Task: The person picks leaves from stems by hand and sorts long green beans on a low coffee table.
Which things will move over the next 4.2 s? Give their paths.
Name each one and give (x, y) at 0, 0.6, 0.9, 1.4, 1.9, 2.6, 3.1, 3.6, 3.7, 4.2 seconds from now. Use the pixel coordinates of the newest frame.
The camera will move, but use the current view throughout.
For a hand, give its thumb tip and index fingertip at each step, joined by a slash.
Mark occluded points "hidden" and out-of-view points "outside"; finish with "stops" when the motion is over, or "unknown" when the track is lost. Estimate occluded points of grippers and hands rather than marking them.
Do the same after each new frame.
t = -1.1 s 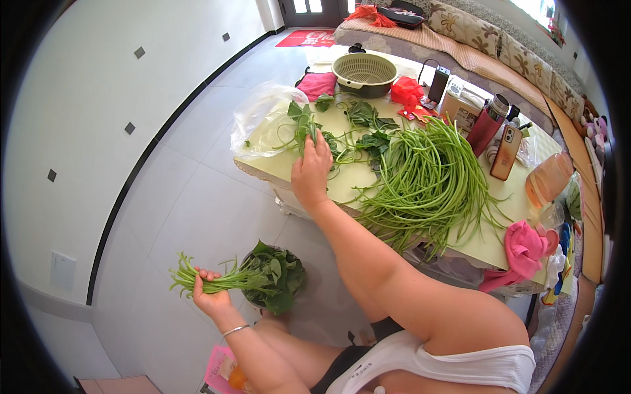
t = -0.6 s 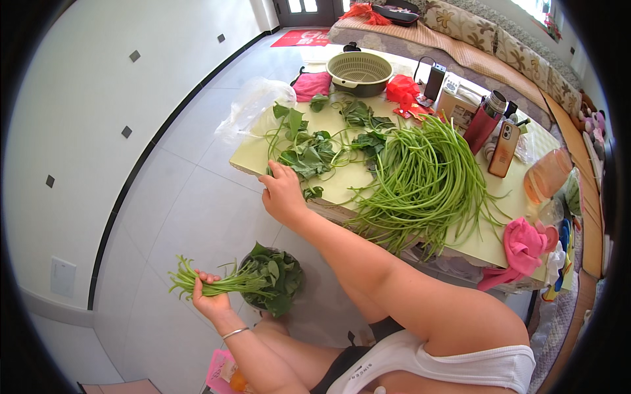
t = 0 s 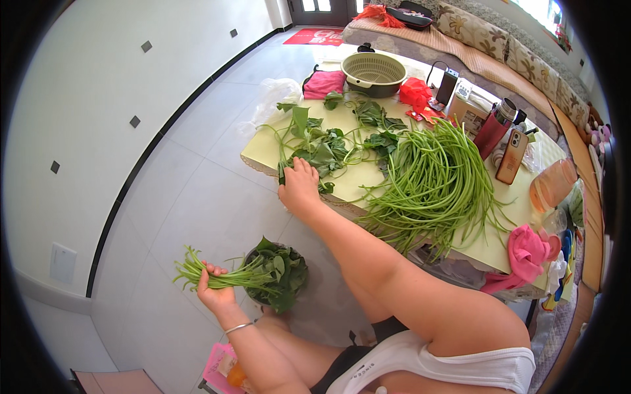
bunch of green stems: (219, 279) (218, 278) (219, 277) (216, 277) (212, 278) (224, 272) (223, 273) (225, 272) (221, 275) (229, 268)
clear plastic bag: (271, 102) (271, 102) (271, 102) (271, 102) (264, 109) (281, 123) (257, 114) (257, 114) (249, 112) (244, 144)
leafy green vine: (315, 146) (311, 147) (295, 154) (329, 169) stops
left hand: (203, 270)/(202, 263) (203, 270)/(202, 263) (205, 267)/(204, 260) (204, 267)/(203, 259) (200, 268)/(200, 260) (209, 262)/(209, 254) (210, 261)/(210, 253) (211, 262)/(211, 254) (209, 263)/(210, 255) (219, 255)/(220, 247)
right hand: (285, 186)/(288, 176) (282, 181)/(282, 169) (317, 138)/(313, 127) (262, 132)/(262, 121) (267, 131)/(271, 129) (350, 141)/(348, 138) (360, 144)/(353, 139) (303, 121)/(299, 99) (304, 125)/(302, 112) (330, 149)/(326, 148)

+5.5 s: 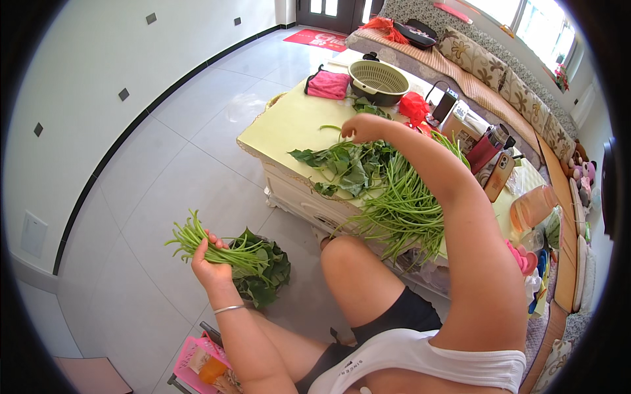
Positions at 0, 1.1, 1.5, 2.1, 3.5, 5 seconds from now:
leafy green vine: (345, 163) (347, 154) (347, 147) (358, 119) (323, 120) (323, 120)
left hand: (204, 238)/(206, 231) (204, 239)/(205, 232) (205, 237)/(206, 230) (204, 239)/(205, 231) (202, 242)/(202, 234) (427, 139)/(403, 149)
right hand: (353, 140)/(348, 137) (348, 123)/(348, 120) (344, 108)/(347, 106) (363, 67)/(356, 63) (419, 128)/(412, 124) (472, 208)/(458, 207)

